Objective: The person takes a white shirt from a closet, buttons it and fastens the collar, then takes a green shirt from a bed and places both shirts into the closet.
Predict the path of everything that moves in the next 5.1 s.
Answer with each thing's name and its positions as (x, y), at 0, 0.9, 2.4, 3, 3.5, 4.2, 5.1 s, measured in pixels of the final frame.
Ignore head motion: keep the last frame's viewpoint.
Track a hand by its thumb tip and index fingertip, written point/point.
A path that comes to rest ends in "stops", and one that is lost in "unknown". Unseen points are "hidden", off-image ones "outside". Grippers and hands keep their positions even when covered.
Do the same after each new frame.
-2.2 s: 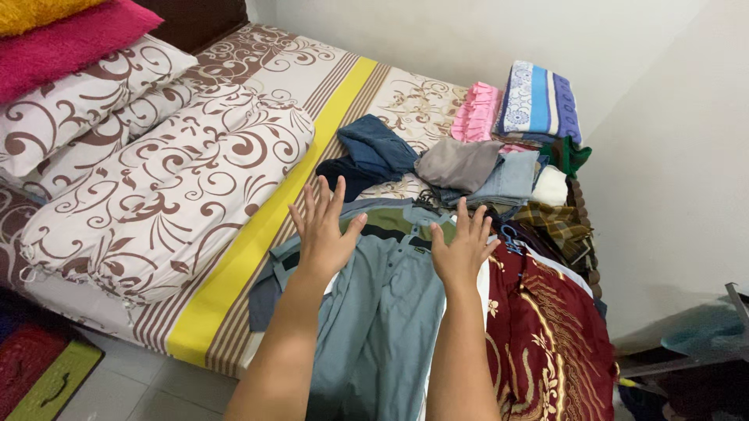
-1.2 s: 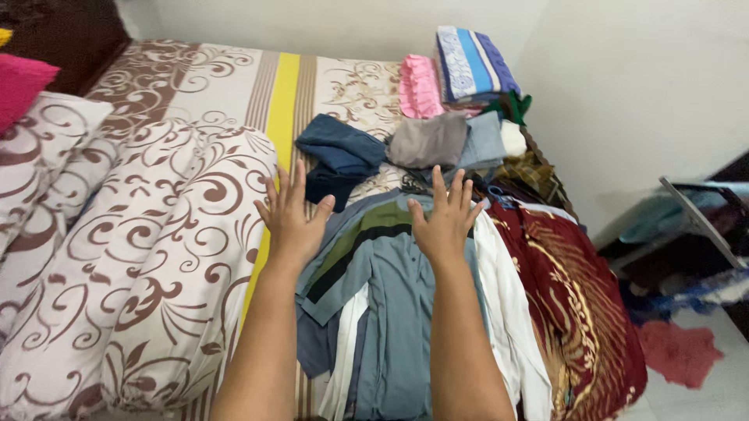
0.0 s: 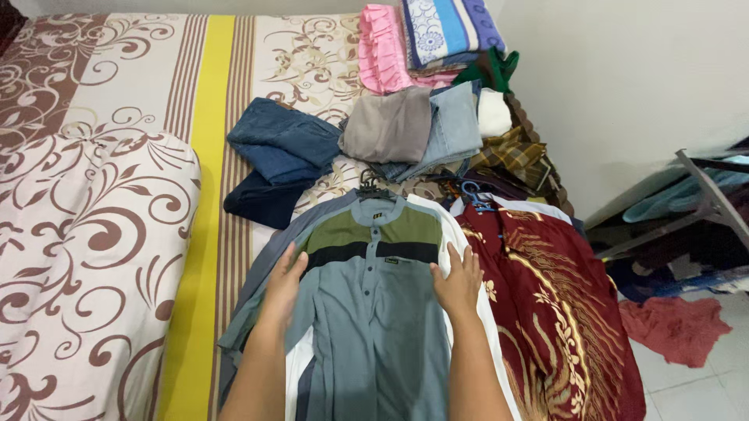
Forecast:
grey-green shirt with olive and black stripes on a black hanger: (372, 304) (372, 304) (351, 303) (377, 313) (415, 356) outside outside
left hand: (304, 255)/(294, 244) (330, 255)/(319, 251) (327, 261)/(314, 245) (311, 231)/(305, 216) (349, 313)/(335, 289) outside unknown
right hand: (432, 266)/(451, 243) (414, 252)/(425, 241) (385, 242)/(395, 246) (464, 260)/(472, 263) (625, 401)/(638, 399) unknown

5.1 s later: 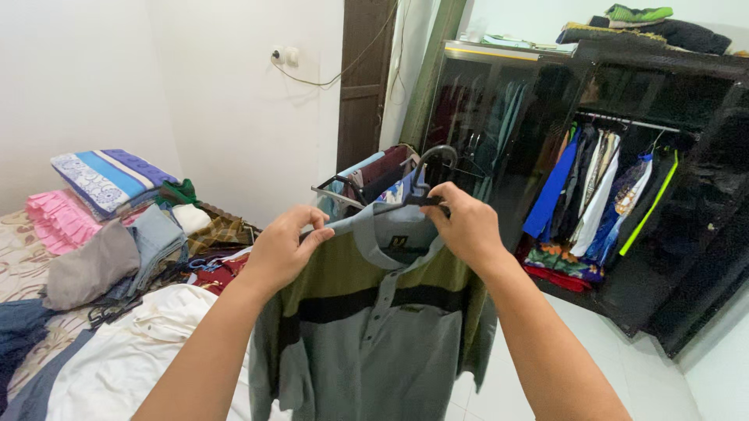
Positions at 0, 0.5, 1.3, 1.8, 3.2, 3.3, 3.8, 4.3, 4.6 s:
grey-green shirt with olive and black stripes on a black hanger: (374, 327) (398, 315) (401, 332) (391, 338) (355, 311) (355, 311) (345, 326) (348, 302) (352, 298)
left hand: (331, 231)/(316, 225) (307, 245)/(310, 212) (368, 239)/(357, 246) (356, 232)/(349, 236) (326, 230)/(330, 246) (322, 229)/(334, 243) (346, 215)/(352, 217) (369, 200)/(354, 199) (374, 187)/(361, 192)
right hand: (423, 209)/(434, 194) (465, 201)/(476, 187) (442, 222)/(450, 205) (443, 230)/(454, 209) (394, 233)/(397, 230) (384, 233)/(387, 231) (350, 235)/(348, 226) (362, 223)/(370, 216) (368, 206)/(370, 202)

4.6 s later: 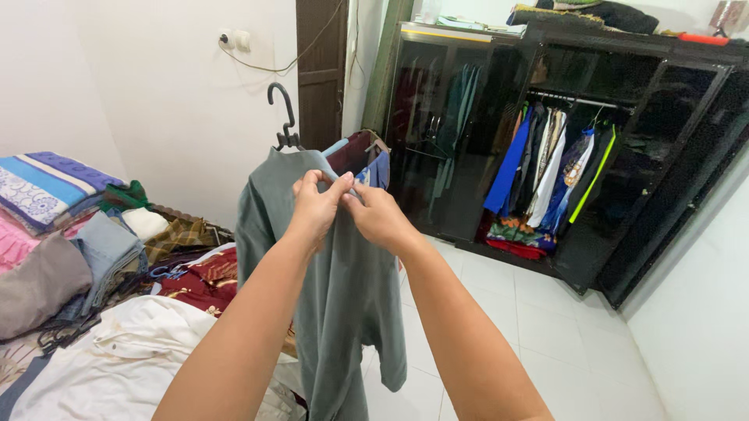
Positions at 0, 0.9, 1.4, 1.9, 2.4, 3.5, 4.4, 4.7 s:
grey-green shirt with olive and black stripes on a black hanger: (337, 287) (360, 274) (397, 281) (470, 277) (583, 264) (628, 215) (632, 183) (630, 177)
left hand: (348, 174)/(334, 180) (350, 196)/(344, 178) (395, 219)/(391, 198) (481, 222)/(472, 202) (621, 211)/(600, 186) (611, 161)/(603, 146) (628, 138)/(624, 133) (616, 143)/(612, 141)
right hand: (344, 194)/(344, 190) (403, 193)/(390, 194) (449, 210)/(436, 212) (528, 217)/(515, 217) (654, 215)/(638, 215) (682, 168)/(674, 172) (682, 149)/(672, 152) (670, 148)/(663, 151)

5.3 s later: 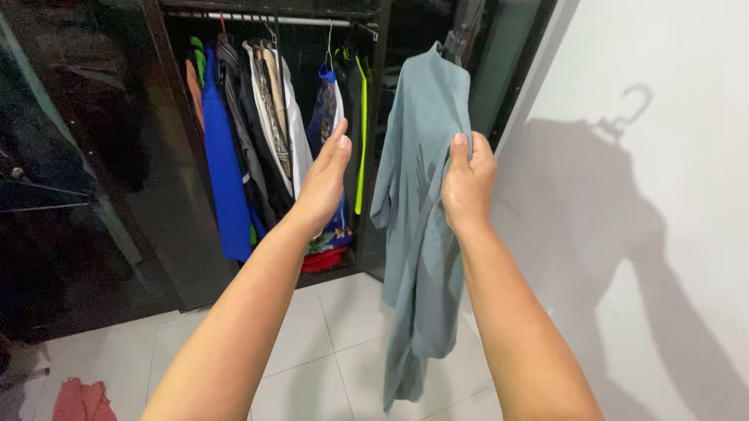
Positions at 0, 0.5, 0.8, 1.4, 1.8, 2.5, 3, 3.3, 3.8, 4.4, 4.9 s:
grey-green shirt with olive and black stripes on a black hanger: (421, 216) (366, 134) (367, 95) (345, 34) (325, 60) (303, 53) (312, 56) (317, 63) (318, 68) (324, 71) (324, 72)
left hand: (344, 141)/(343, 122) (327, 115)/(329, 104) (338, 96)/(337, 89) (347, 80)/(339, 74) (332, 79)/(328, 78) (311, 67)/(307, 69) (314, 63)/(304, 62) (314, 70)/(308, 68) (312, 81)/(302, 68) (328, 80)/(319, 69) (330, 77)/(321, 75)
right hand: (460, 135)/(451, 137) (402, 102)/(397, 105) (393, 81)/(390, 82) (352, 82)/(348, 81) (333, 88)/(332, 86) (312, 74)/(313, 73) (305, 73)/(306, 74) (308, 78)/(309, 74) (321, 94)/(319, 85) (333, 93)/(330, 80) (336, 94)/(337, 80)

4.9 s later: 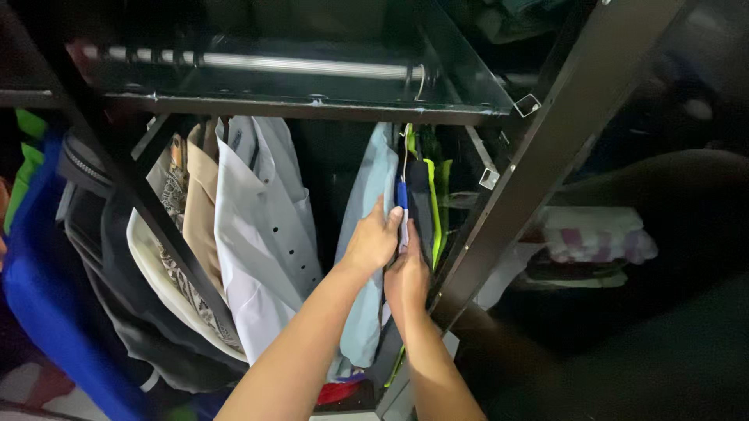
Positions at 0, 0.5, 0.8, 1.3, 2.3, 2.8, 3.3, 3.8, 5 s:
grey-green shirt with olive and black stripes on a black hanger: (367, 281) (361, 285) (358, 303) outside outside outside hidden hidden hidden
left hand: (398, 211)/(381, 192) (393, 215)/(374, 191) (378, 219)/(359, 188) (306, 255)/(287, 188) outside unknown
right hand: (404, 251)/(413, 219) (392, 252)/(399, 220) (387, 250)/(394, 221) (338, 255)/(350, 216) outside unknown

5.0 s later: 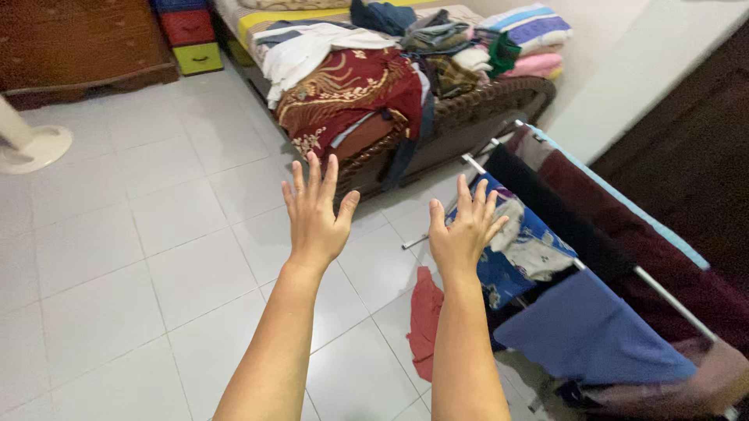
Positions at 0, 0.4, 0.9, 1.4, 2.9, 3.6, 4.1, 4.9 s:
left hand: (356, 194)/(332, 158) (306, 117)/(277, 77) (227, 36)/outside (224, 18)/outside outside outside outside outside
right hand: (432, 206)/(461, 179) (388, 134)/(413, 100) (318, 55)/(343, 18) (304, 30)/outside outside outside outside outside

